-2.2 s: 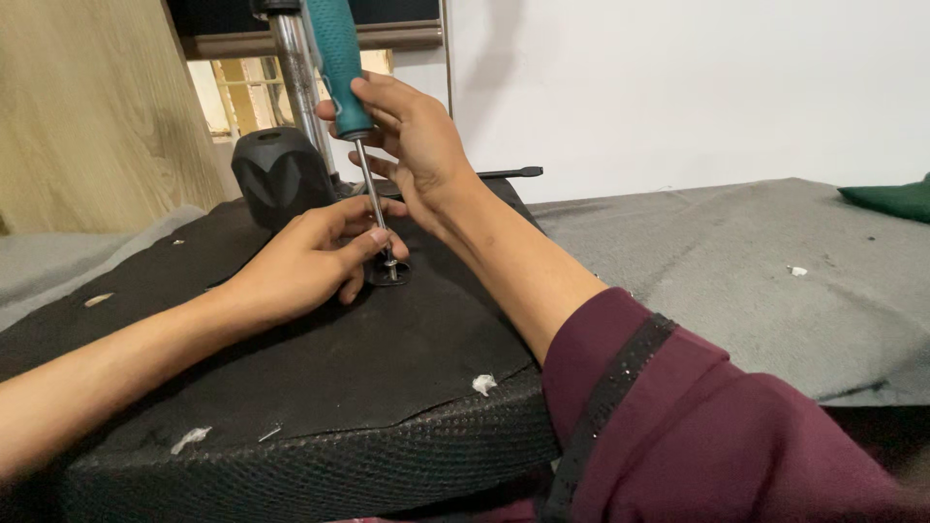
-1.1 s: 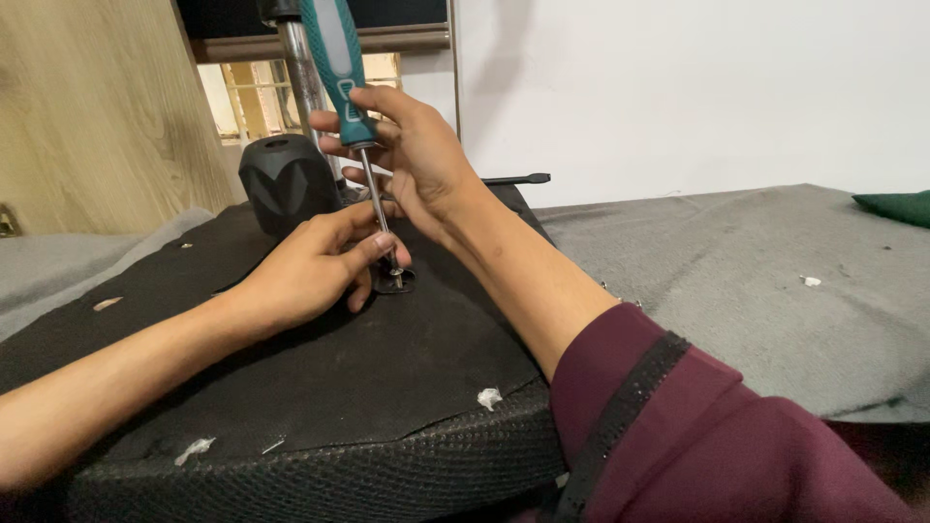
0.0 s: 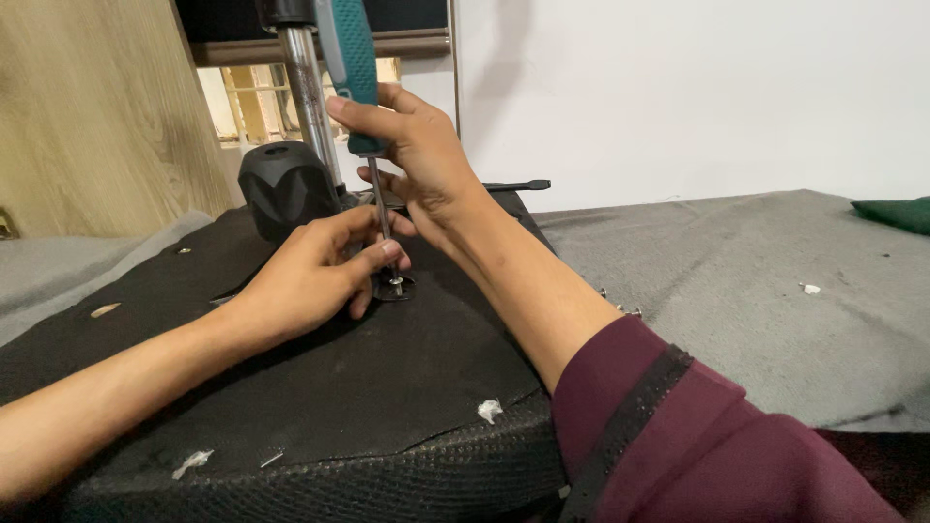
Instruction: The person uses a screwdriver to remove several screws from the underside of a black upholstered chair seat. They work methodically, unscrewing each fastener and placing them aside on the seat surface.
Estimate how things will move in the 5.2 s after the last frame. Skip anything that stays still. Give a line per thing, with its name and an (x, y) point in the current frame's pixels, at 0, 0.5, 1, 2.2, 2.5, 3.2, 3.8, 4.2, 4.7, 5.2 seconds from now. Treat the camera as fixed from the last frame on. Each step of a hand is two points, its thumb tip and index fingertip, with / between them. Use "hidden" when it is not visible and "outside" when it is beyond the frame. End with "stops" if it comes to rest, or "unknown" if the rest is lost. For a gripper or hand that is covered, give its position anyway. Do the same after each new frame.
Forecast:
left hand: (394, 247)/(408, 236) (400, 249)/(398, 231) (393, 249)/(403, 224) (386, 191)/(393, 201) (387, 187)/(409, 195) (385, 186)/(405, 202) (378, 184)/(399, 201) (391, 182)/(396, 206) (383, 183)/(410, 200) (381, 185)/(394, 206)
right hand: (344, 106)/(338, 107) (336, 108)/(333, 95) (341, 102)/(343, 91) (379, 82)/(336, 100) (348, 82)/(353, 96) (396, 86)/(343, 90) (393, 63)/(352, 93) (357, 79)/(360, 88) (389, 94)/(346, 108) (366, 102)/(346, 128)

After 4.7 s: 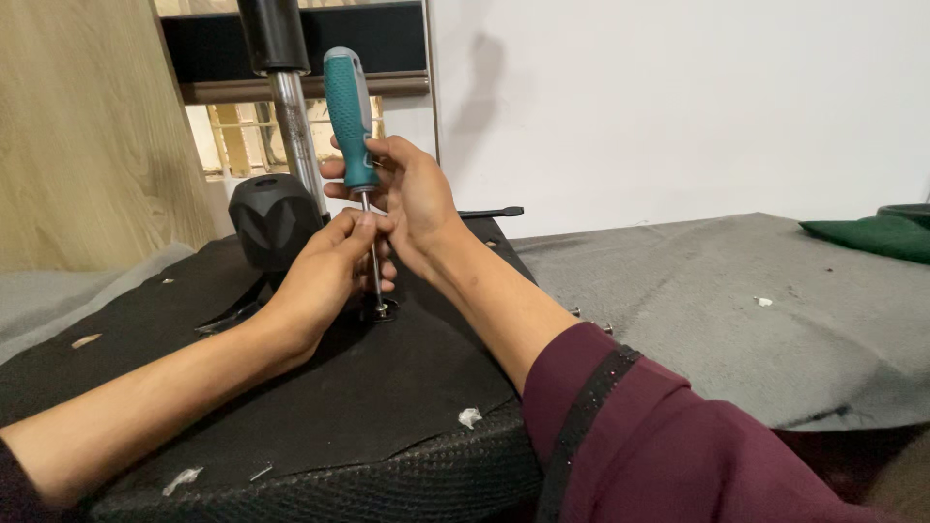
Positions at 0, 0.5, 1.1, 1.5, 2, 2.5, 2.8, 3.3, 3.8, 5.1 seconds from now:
teal and grey screwdriver: (357, 167) (355, 166) (367, 166) (358, 167) (353, 170) (360, 166) (368, 166) (370, 170) (365, 169) (377, 170)
left hand: (369, 216)/(394, 230) (367, 217)/(380, 236) (376, 224)/(370, 237) (373, 221)/(388, 232) (373, 221)/(379, 232) (392, 247)/(364, 243) (389, 239)/(388, 242) (391, 242)/(384, 236) (402, 250)/(387, 241) (393, 252)/(393, 248)
right hand: (374, 137)/(334, 148) (353, 144)/(335, 166) (348, 132)/(348, 150) (377, 139)/(336, 152) (362, 148)/(335, 172) (365, 144)/(358, 150) (360, 147)/(331, 142) (369, 149)/(347, 149) (339, 152)/(363, 153) (358, 136)/(344, 157)

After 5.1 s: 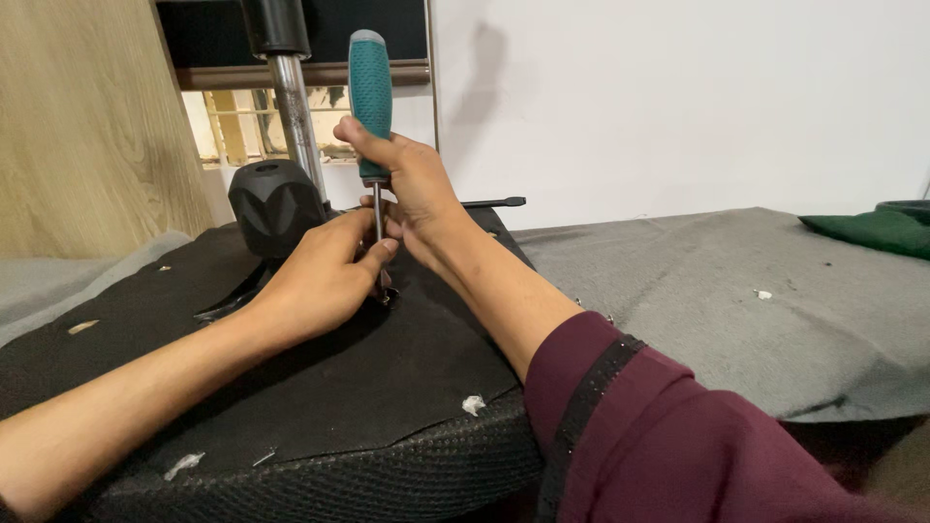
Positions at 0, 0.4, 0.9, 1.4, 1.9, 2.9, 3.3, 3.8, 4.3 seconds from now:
teal and grey screwdriver: (373, 157) (356, 158) (366, 161) (367, 157) (354, 158) (345, 159) stops
left hand: (390, 241)/(390, 237) (392, 235)/(389, 243) (397, 257)/(384, 238) (399, 279)/(384, 233) (397, 268)/(383, 238) (391, 262)/(385, 242) (400, 257)/(393, 252) (398, 269)/(396, 246) (392, 263)/(388, 243)
right hand: (354, 122)/(340, 144) (354, 126)/(340, 138) (383, 115)/(346, 131) (342, 144)/(341, 142) (357, 123)/(336, 143) (330, 134)/(343, 161) (334, 147)/(348, 171) (338, 159)/(345, 160) (326, 166)/(333, 169)

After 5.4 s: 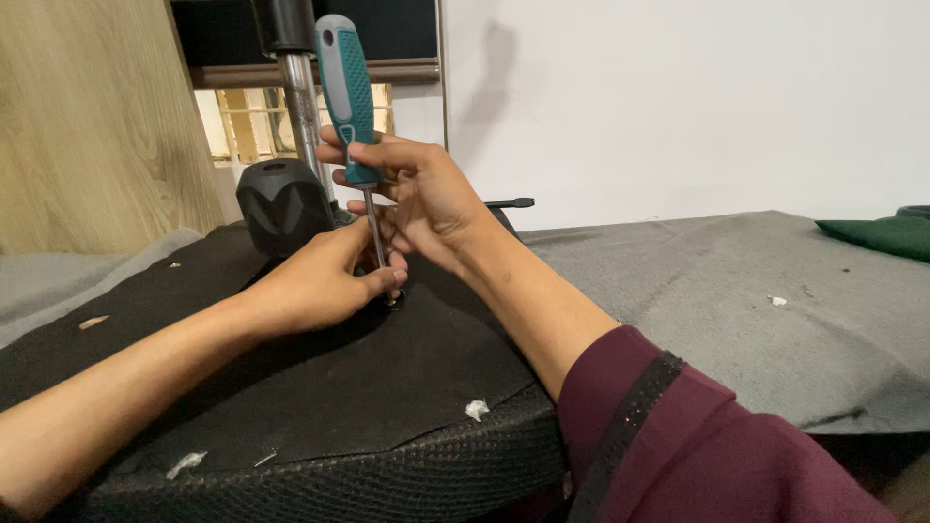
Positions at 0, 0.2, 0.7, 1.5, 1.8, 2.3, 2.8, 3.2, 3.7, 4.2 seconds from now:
teal and grey screwdriver: (359, 160) (354, 160) (358, 157) (350, 161) (351, 159) (358, 158) (358, 155) (414, 102) (614, 255) (601, 282)
left hand: (404, 274)/(391, 254) (400, 273)/(387, 259) (397, 290)/(398, 249) (396, 298)/(400, 248) (402, 299)/(395, 260) (397, 299)/(400, 258) (401, 301)/(396, 264) (423, 262)/(410, 264) (395, 247)/(407, 262) (399, 254)/(411, 261)
right hand: (358, 151)/(329, 142) (347, 153)/(328, 146) (336, 158)/(347, 156) (342, 157)/(343, 165) (332, 162)/(346, 166) (337, 154)/(360, 165) (335, 155)/(356, 163) (402, 88)/(396, 111) (585, 278)/(591, 274) (581, 307)/(604, 290)

